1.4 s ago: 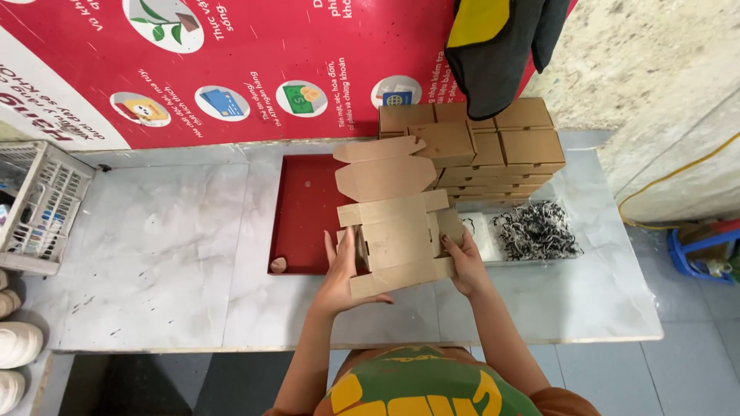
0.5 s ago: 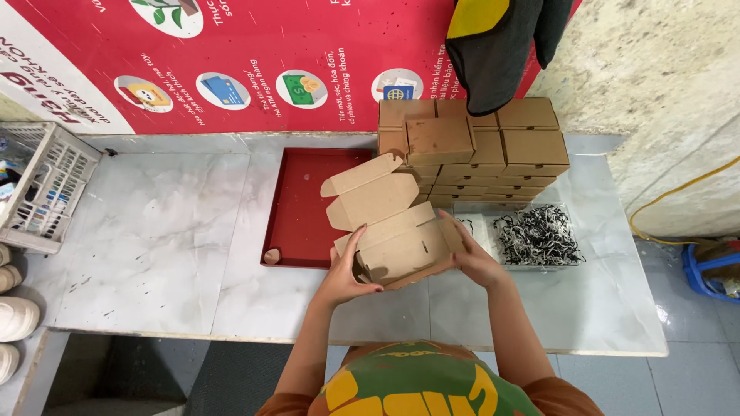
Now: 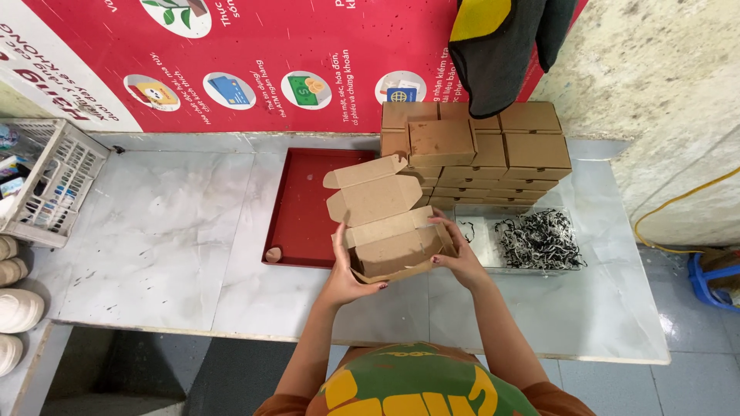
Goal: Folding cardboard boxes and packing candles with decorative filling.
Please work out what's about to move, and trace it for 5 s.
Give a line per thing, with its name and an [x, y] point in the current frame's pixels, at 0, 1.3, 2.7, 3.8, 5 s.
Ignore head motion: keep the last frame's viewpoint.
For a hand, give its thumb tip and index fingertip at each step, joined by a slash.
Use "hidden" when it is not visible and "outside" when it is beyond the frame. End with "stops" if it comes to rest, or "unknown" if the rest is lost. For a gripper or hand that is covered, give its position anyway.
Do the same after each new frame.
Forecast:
brown cardboard box: [394, 240] [391, 239] [406, 235] stops
left hand: [387, 287]/[340, 219] [386, 287]/[365, 236] [380, 236]/[376, 228] [408, 163]/[405, 139] [473, 224]/[469, 232]
right hand: [431, 262]/[431, 221] [433, 238]/[426, 211] [429, 229]/[431, 229] [460, 181]/[479, 146] [528, 227]/[531, 220]

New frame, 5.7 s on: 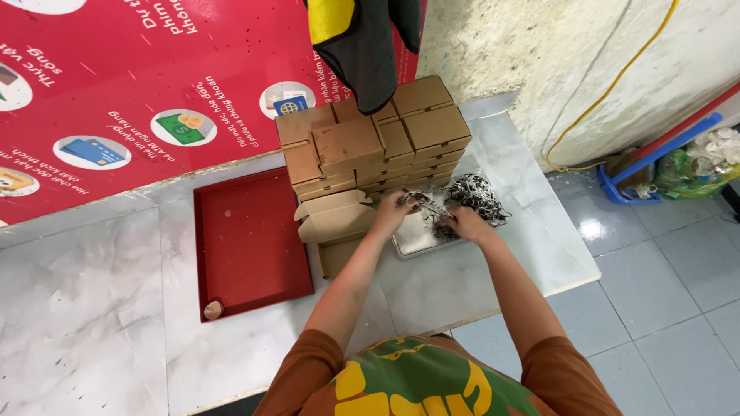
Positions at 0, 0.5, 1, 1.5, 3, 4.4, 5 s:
tuft of black and white shredded paper: [423, 203] [350, 229] [347, 256] [350, 262] [345, 254] [346, 258] [352, 254]
second tuft of black and white shredded paper: hidden hidden hidden hidden [433, 216] [348, 255] [354, 252]
left hand: [414, 199]/[408, 195] [347, 230]/[349, 220] [333, 258]/[334, 249] [340, 268]/[343, 267] [424, 212]/[427, 205] [351, 273]/[347, 270] [358, 260]/[347, 246]
right hand: [443, 221]/[445, 216] [427, 218]/[428, 196] [356, 249]/[351, 244] [362, 261]/[352, 258] [432, 221]/[439, 203] [431, 210]/[434, 204] [422, 205]/[418, 213]

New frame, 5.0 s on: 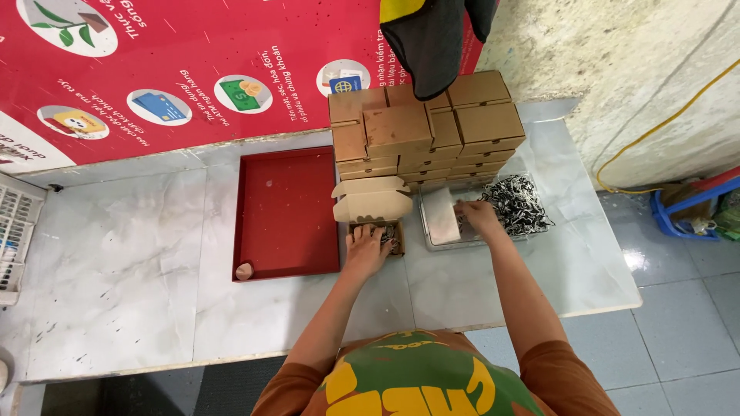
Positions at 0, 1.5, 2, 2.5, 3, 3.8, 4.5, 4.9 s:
small pink candle: [244, 270] [244, 270] [244, 270] [244, 270] [244, 270] [244, 270] [260, 259] [300, 220]
small clear plastic bag: [462, 216] [388, 230] [315, 241] [300, 253] [284, 259] [220, 246] [215, 247] [248, 244]
tuft of black and white shredded paper: [385, 237] hidden [361, 246] stops
second tuft of black and white shredded paper: [386, 236] hidden [371, 244] stops
left hand: [391, 244]/[381, 229] [369, 243]/[378, 235] [319, 239]/[322, 240] [297, 254]/[299, 252] [278, 253]/[275, 248] [209, 248]/[206, 246] [203, 251]/[200, 246] [245, 257]/[243, 253]
right hand: [460, 199]/[455, 207] [407, 221]/[398, 217] [329, 246]/[333, 207] [309, 252]/[311, 244] [296, 251]/[294, 248] [268, 273]/[251, 260] [263, 273]/[260, 256] [304, 232]/[300, 207]

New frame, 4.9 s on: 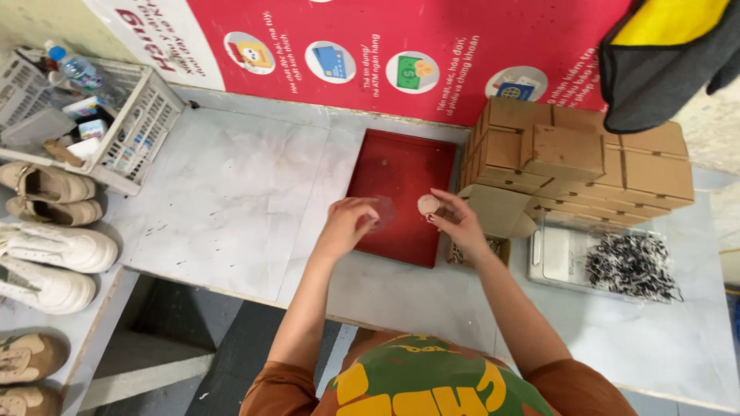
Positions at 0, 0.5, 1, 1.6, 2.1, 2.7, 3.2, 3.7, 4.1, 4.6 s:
brown cardboard box: [487, 233] [487, 233] [487, 233] [487, 233] [486, 236] [483, 242] [463, 219] [467, 218] [471, 215] [480, 219]
small pink candle: [428, 205] [453, 222] [478, 241] [491, 250] [490, 252] [485, 260] [467, 233] hidden hidden hidden
small clear plastic bag: [380, 213] [448, 231] [477, 230] [486, 244] [482, 245] [478, 253] [459, 228] [462, 214] hidden hidden
tuft of black and white shredded paper: [490, 248] [490, 248] [490, 248] [490, 248] [490, 248] [474, 256] [455, 231] hidden hidden hidden
second tuft of black and white shredded paper: [477, 251] [477, 251] [477, 251] [477, 251] [477, 251] [473, 256] [455, 231] hidden hidden hidden
left hand: [373, 223]/[374, 219] [435, 237]/[439, 231] [452, 226]/[451, 222] [466, 243]/[462, 229] [466, 259]/[462, 239] [466, 277]/[454, 221] [444, 247]/[428, 197] [445, 238]/[426, 189] [441, 239]/[415, 184] [451, 236]/[430, 187]
right hand: [432, 218]/[435, 192] [456, 222]/[445, 214] [502, 246]/[496, 240] [513, 253]/[515, 246] [499, 257]/[505, 244] [509, 273]/[526, 245] [497, 255]/[515, 211] [481, 256]/[519, 208] [490, 247]/[529, 210] [508, 246]/[547, 217]

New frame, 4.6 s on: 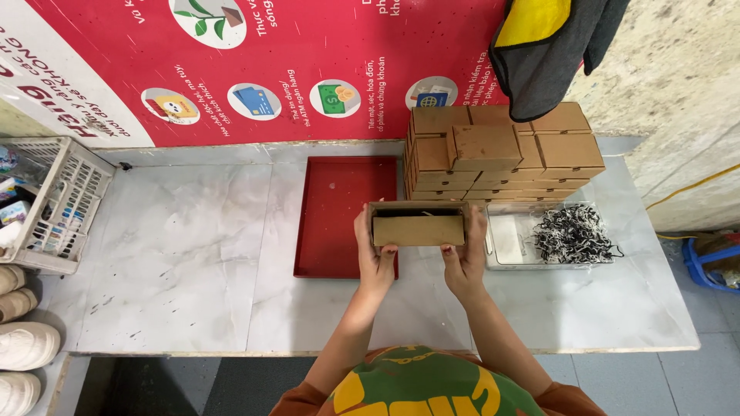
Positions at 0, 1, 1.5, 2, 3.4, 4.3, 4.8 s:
brown cardboard box: [417, 224] [425, 229] [434, 233] [449, 237] [542, 145] stops
left hand: [393, 246]/[366, 204] [400, 240]/[380, 227] [410, 251]/[390, 205] [438, 272]/[413, 208] [469, 180]/[465, 150] [470, 191]/[463, 171] [488, 257]/[479, 248]
right hand: [446, 244]/[473, 211] [451, 245]/[468, 234] [447, 246]/[473, 201] [461, 251]/[484, 209] [572, 142]/[590, 126] [662, 162]/[663, 149] [587, 248]/[589, 239]

